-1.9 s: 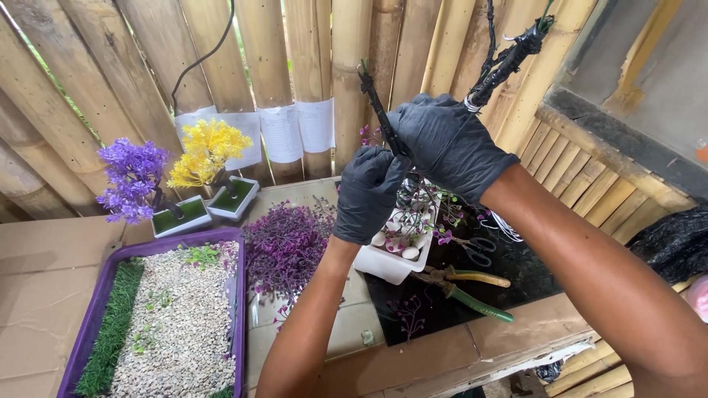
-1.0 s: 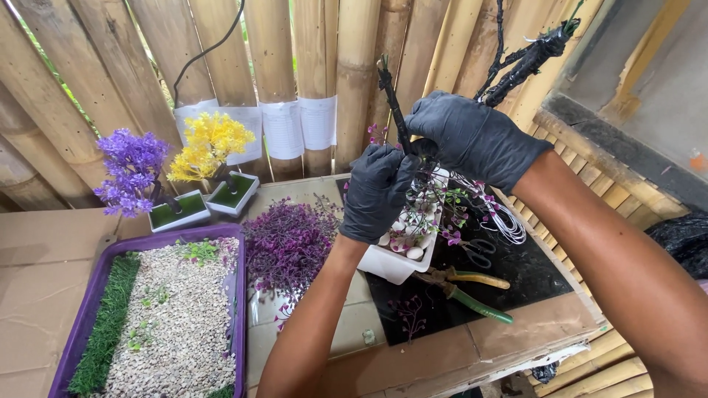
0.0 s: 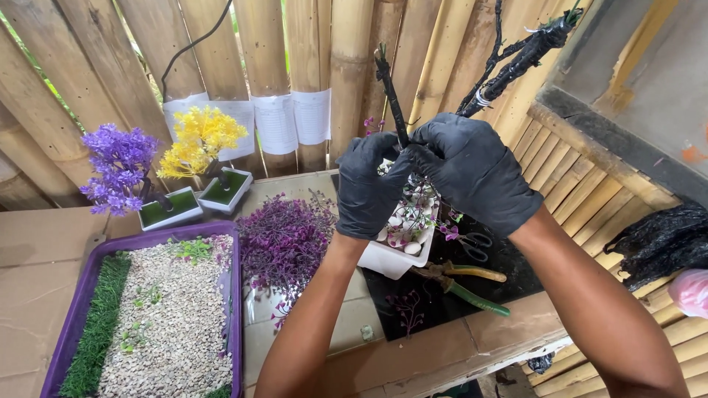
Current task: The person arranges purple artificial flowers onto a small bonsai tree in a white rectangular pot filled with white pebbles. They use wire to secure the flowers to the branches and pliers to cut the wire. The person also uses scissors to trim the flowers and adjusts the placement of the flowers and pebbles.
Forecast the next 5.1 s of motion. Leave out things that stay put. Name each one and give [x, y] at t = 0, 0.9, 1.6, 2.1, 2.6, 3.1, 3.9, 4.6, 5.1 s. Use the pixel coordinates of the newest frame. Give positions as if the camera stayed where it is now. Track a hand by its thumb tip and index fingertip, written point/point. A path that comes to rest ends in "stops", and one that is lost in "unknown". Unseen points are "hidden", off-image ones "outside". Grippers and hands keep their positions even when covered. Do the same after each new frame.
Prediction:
pliers with green and yellow handles: [445, 276] [447, 275] [554, 297] [490, 212] [463, 179] [459, 181] [459, 180] [464, 179] [473, 149]
left hand: [415, 147]/[405, 139] [417, 155]/[405, 139] [395, 147]/[401, 139] stops
right hand: [405, 145]/[408, 146] [466, 299]/[475, 294] [563, 326]/[547, 329] [491, 255]/[496, 240] [464, 216]/[480, 203] [457, 217]/[483, 211] [459, 208]/[489, 201] [471, 216]/[490, 204] [486, 176]/[487, 164]

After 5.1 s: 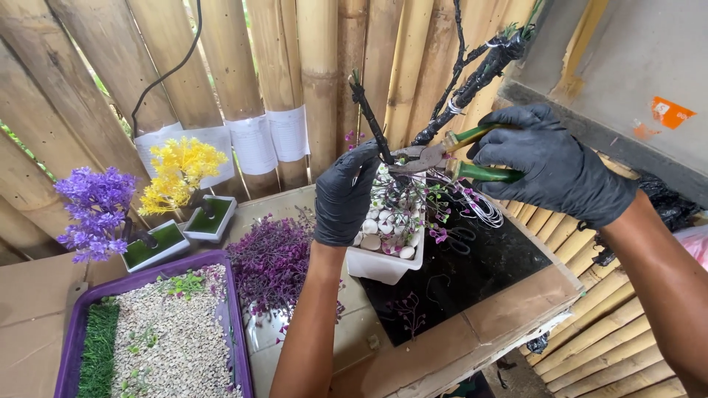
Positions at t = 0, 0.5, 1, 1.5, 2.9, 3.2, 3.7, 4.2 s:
pliers with green and yellow handles: [450, 155] [449, 151] [453, 164] [421, 281] [396, 218] stops
left hand: [374, 160]/[376, 145] [372, 160]/[374, 148] [373, 159]/[377, 148] [359, 164]/[375, 148] [369, 161]/[382, 147] stops
right hand: [466, 178]/[465, 167] [474, 173]/[470, 155] [468, 194]/[487, 179] [440, 319]/[406, 280] [411, 238]/[409, 261] [397, 232]/[391, 256] [409, 239]/[411, 263] [411, 237]/[406, 256]

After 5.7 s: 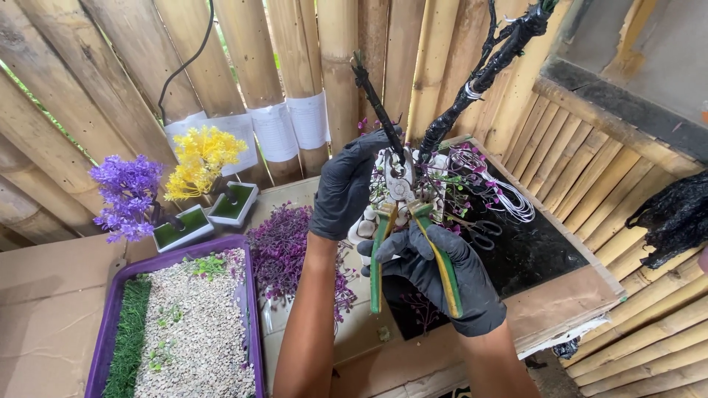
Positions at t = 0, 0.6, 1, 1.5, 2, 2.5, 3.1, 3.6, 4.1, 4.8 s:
pliers with green and yellow handles: [402, 210] [403, 209] [405, 208] [406, 211] [409, 209] [454, 301] [460, 273] [468, 266] stops
left hand: [379, 151]/[394, 137] [384, 151]/[398, 137] [384, 151]/[402, 139] [379, 153]/[398, 139] [381, 156]/[397, 138] [384, 152]/[392, 141] [412, 152]/[404, 146] [408, 152]/[403, 149] [405, 155]/[397, 150] [402, 152]/[395, 148]
right hand: [433, 228]/[431, 257] [438, 224]/[433, 250] [438, 228]/[433, 249] [438, 226]/[434, 245] [438, 225]/[434, 250] [466, 332]/[462, 298] [467, 293]/[470, 273] [490, 282]/[487, 263] [404, 114]/[395, 111] [418, 103]/[427, 136]

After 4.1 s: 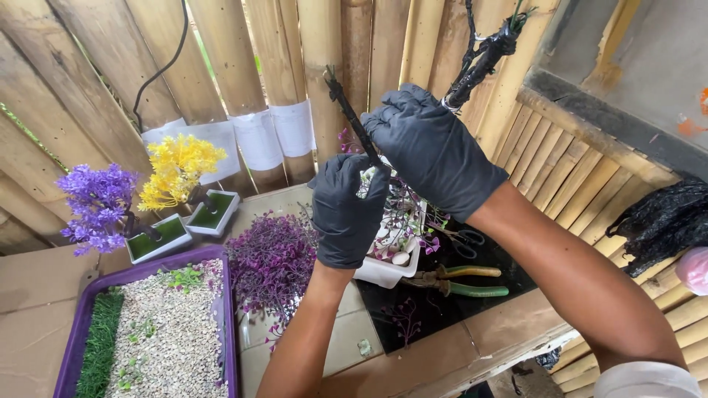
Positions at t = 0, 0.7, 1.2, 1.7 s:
right hand: [379, 127]/[370, 124] [395, 116]/[404, 148] [373, 140]/[378, 118] [408, 131]/[398, 146]

